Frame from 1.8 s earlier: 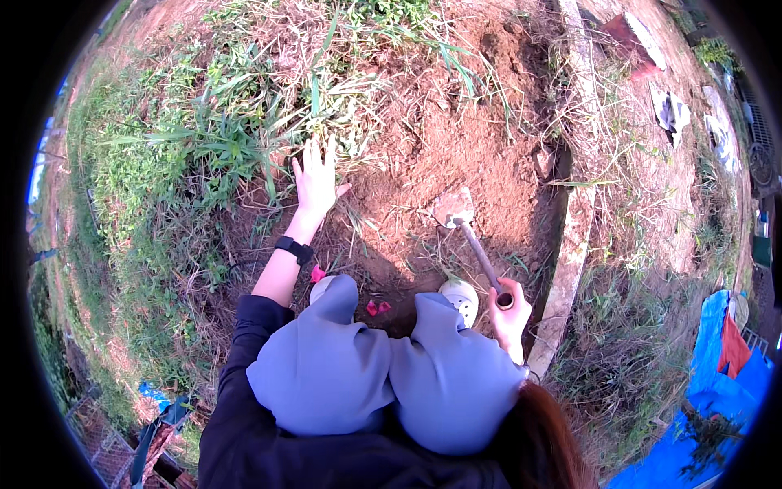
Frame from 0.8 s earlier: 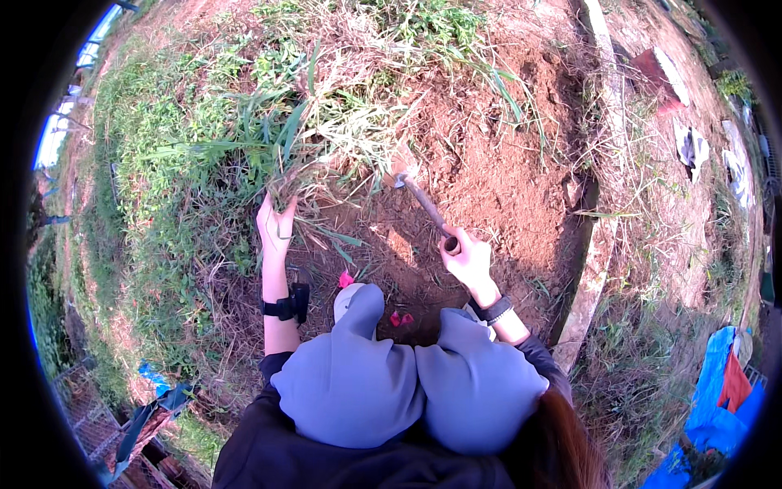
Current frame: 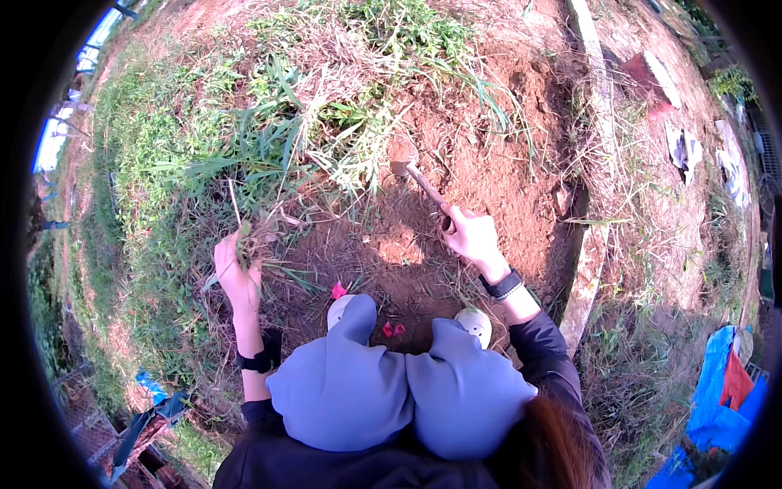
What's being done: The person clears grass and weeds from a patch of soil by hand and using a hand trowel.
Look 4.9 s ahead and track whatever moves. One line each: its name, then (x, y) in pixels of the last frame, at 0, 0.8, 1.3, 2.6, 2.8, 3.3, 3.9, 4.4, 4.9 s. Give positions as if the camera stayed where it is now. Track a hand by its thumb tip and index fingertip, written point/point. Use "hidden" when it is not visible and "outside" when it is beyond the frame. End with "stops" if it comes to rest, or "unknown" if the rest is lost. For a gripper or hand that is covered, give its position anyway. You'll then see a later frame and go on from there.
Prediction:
metal hand trowel: (419, 178) (626, 309) (691, 321) (540, 276) (543, 275) (541, 279) (592, 227) (596, 217) (603, 202)
bundle of grass and dry stems: (352, 141) (353, 142) (356, 136) (574, 176) (569, 176) (567, 127) (607, 46) (558, 10) (578, 62)
left hand: (248, 252)/(237, 230) (355, 144)/(357, 132) (366, 154)/(364, 131) (554, 183)/(563, 171) (546, 177)/(549, 168) (552, 124)/(545, 103) (610, 38)/(579, 40) outside (585, 54)/(541, 47)
right hand: (447, 225)/(443, 210) (631, 381)/(714, 392) (694, 393)/(739, 386) (533, 320)/(543, 311) (534, 322)/(543, 311) (532, 322)/(542, 312) (588, 263)/(595, 261) (594, 261)/(597, 258) (603, 234)/(607, 232)

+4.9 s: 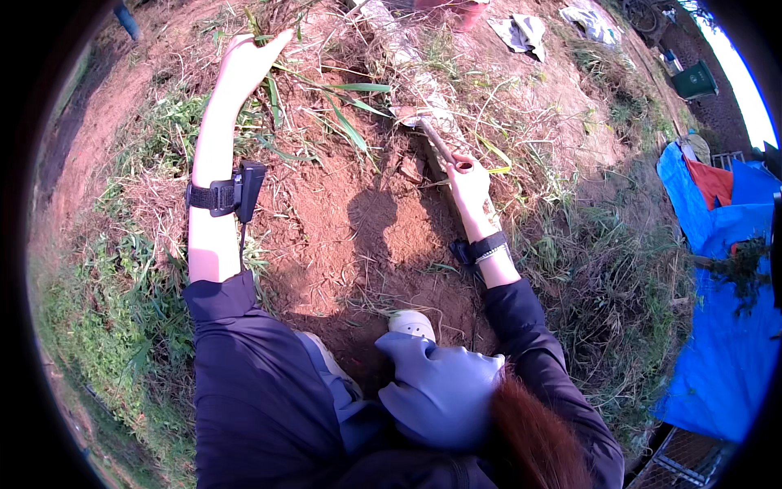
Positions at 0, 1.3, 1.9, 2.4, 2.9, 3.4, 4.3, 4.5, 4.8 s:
metal hand trowel: (433, 136) (573, 233) (613, 309) (681, 235) (549, 291) (676, 314) (665, 314) (681, 312) (597, 313)
left hand: (297, 36)/(262, 64) (384, 117)/(375, 112) (355, 100)/(352, 100) (360, 94)/(353, 96) (380, 92)/(375, 93) (368, 66)/(365, 67) (373, 67)/(372, 70) (376, 74)/(373, 76) (378, 82)/(375, 86)
right hand: (451, 164)/(456, 159) (588, 274)/(583, 277) (616, 335)/(614, 341) (684, 276)/(680, 278) (573, 309)/(573, 314) (683, 341)/(681, 343) (673, 341)/(675, 338) (681, 346)/(685, 345) (606, 347)/(614, 339)

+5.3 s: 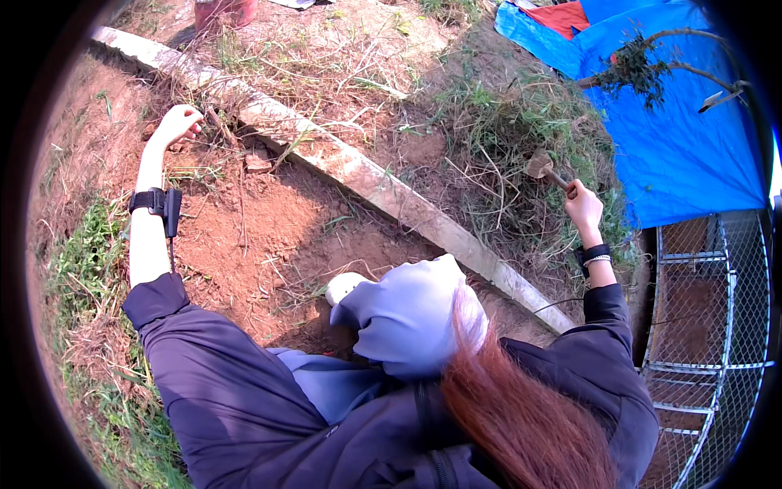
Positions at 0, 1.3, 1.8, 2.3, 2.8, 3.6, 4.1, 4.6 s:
metal hand trowel: (552, 176) (338, 202) (407, 251) (412, 250) (411, 249) (409, 243) stops
bunch of long green grass stalks: (291, 147) (302, 162) (338, 165) (363, 194) (357, 202) (314, 275) (223, 190) (239, 179)
left hand: (200, 115)/(199, 119) (278, 179)/(278, 163) (313, 185)/(307, 183) (340, 222)/(341, 198) (340, 218)/(337, 209) (290, 296)/(289, 292) (225, 223)/(205, 209) (222, 197)/(227, 178)
right hand: (572, 195)/(571, 189) (386, 229)/(387, 216) (457, 271)/(458, 262) (459, 267)/(460, 258) (458, 264)/(460, 256) (460, 255)/(461, 247) stops

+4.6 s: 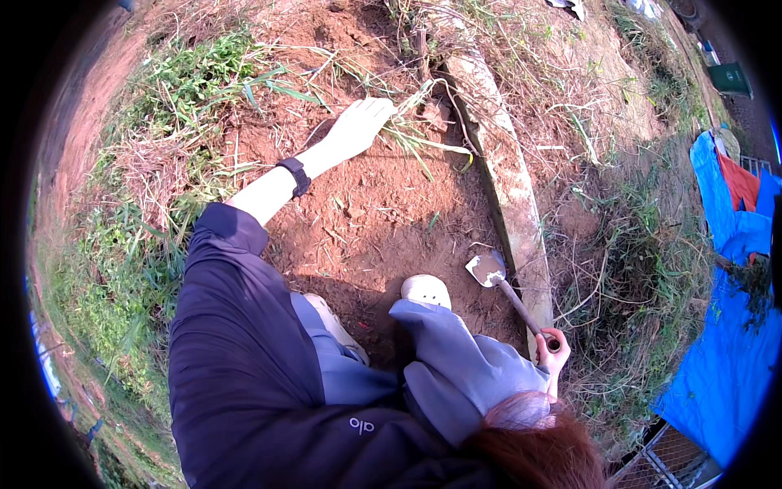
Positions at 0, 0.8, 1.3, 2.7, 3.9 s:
metal hand trowel: (507, 291) (511, 282) (423, 151) (269, 175) (263, 194)
bunch of long green grass stalks: (406, 122) (309, 112) (226, 274) (266, 249) (213, 178)
left hand: (374, 123)/(391, 109) (285, 146)/(277, 145) (198, 289)/(185, 260) (235, 248)/(236, 214) (205, 198)/(197, 184)
right hand: (537, 336)/(543, 333) (551, 313)/(557, 310) (494, 196)/(499, 189) (315, 173)/(314, 167) (301, 190)/(306, 182)

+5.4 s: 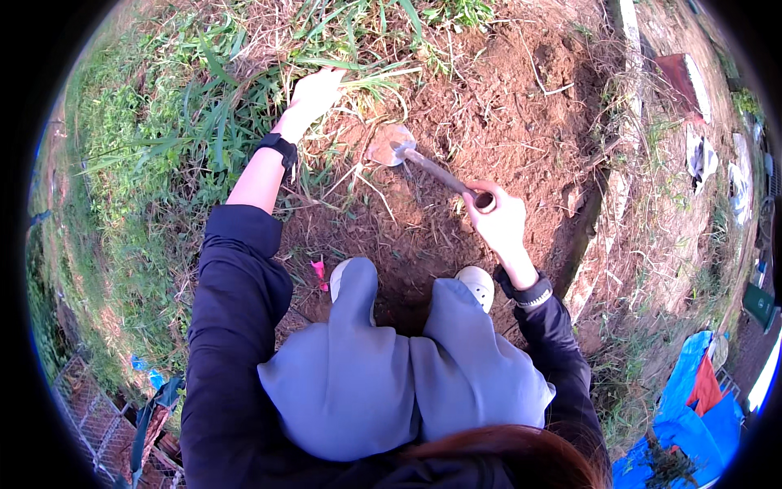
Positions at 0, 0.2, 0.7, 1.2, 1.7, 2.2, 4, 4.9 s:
metal hand trowel: (422, 161) (411, 154) (419, 173) (438, 160) (442, 173) (435, 189) (448, 196) (433, 165)
bunch of long green grass stalks: (364, 81) (364, 75) (366, 128) (362, 169) (359, 175) (355, 176) (333, 155) (353, 148)
left hand: (335, 93)/(342, 72) (334, 92)/(340, 72) (329, 123)/(336, 113) (330, 163)/(332, 154) (333, 168)/(336, 161) (317, 177)/(328, 152) (359, 144)/(358, 140) (348, 149)/(348, 145)
right hand: (468, 194)/(474, 188) (452, 189)/(458, 181) (459, 217)/(466, 204) (455, 182)/(461, 174) (472, 196)/(478, 188) (474, 227)/(480, 218) (484, 245)/(493, 239) (454, 210)/(454, 193)

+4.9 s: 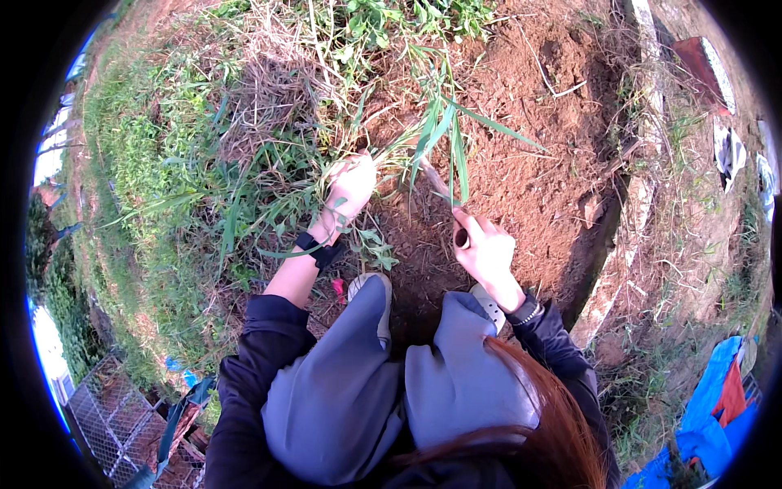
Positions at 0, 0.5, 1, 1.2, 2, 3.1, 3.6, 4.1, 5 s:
metal hand trowel: (437, 183) (447, 183) (426, 197) (461, 216) (610, 321) (633, 416) (642, 288) (539, 284) (686, 358)
bunch of long green grass stalks: (364, 165) (350, 185) (297, 215) (259, 171) (663, 57) hidden hidden hidden hidden
tangle of dry grass: (275, 92) (275, 92) (275, 92) (275, 92) (275, 92) (275, 92) (446, 140) (562, 128) (725, 394)
left hand: (359, 167)/(360, 162) (330, 206)/(323, 191) (268, 226)/(273, 195) (227, 197)/(233, 157) (670, 29)/(641, 28) (513, 150)/(545, 95) (438, 149)/(444, 140) (559, 76)/(533, 80) (695, 298)/(722, 267)
right hand: (461, 228)/(459, 213) (479, 226)/(482, 214) (466, 224)/(469, 215) (503, 247)/(509, 236) (606, 368)/(614, 362) (621, 423)/(617, 424) (625, 358)/(634, 349) (569, 356)/(578, 347) (662, 392)/(663, 387)

